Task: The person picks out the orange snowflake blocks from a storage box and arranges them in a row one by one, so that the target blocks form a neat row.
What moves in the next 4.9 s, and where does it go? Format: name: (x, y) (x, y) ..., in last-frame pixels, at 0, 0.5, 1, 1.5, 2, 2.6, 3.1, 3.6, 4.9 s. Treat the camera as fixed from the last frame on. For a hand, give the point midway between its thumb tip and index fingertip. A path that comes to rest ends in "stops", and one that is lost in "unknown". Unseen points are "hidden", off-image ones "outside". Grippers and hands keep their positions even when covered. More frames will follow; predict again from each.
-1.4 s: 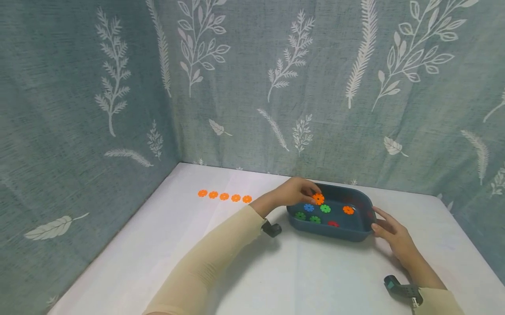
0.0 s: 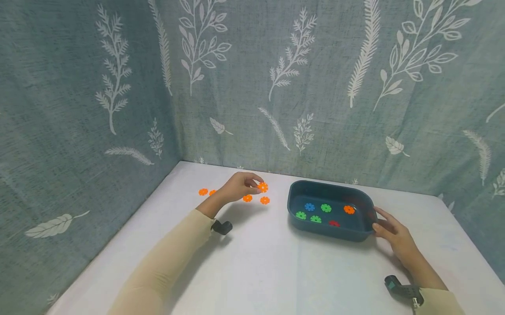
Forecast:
orange snowflake block: (263, 187) (240, 187) (217, 186) (199, 187) (192, 187) stops
left hand: (256, 187) (233, 188) (209, 185) (191, 186) (185, 187) (185, 189) (186, 190) (186, 189) (283, 175)

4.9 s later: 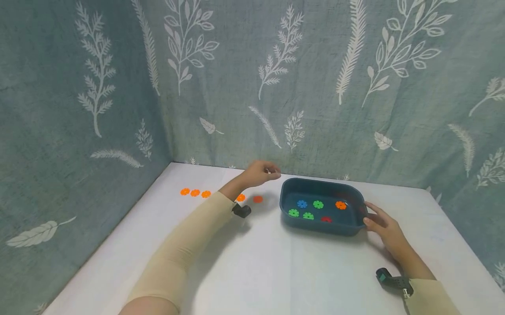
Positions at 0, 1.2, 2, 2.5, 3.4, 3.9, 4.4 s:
orange snowflake block: (341, 206) (341, 206) (342, 206) (341, 207) (336, 208) (338, 205) (331, 197)
left hand: (274, 173) (326, 194) (335, 205) (331, 210) (328, 208) (333, 207) (327, 200)

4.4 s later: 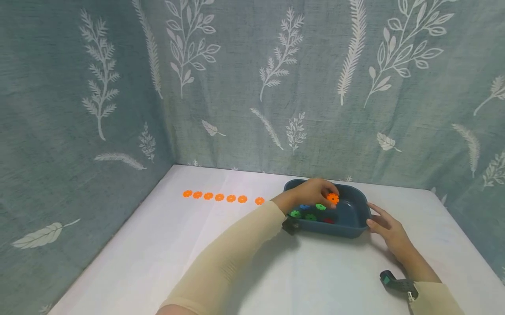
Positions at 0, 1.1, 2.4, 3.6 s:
orange snowflake block: (333, 199) (297, 192) (234, 186) (187, 186)
left hand: (329, 201) (293, 194) (231, 187) (180, 186)

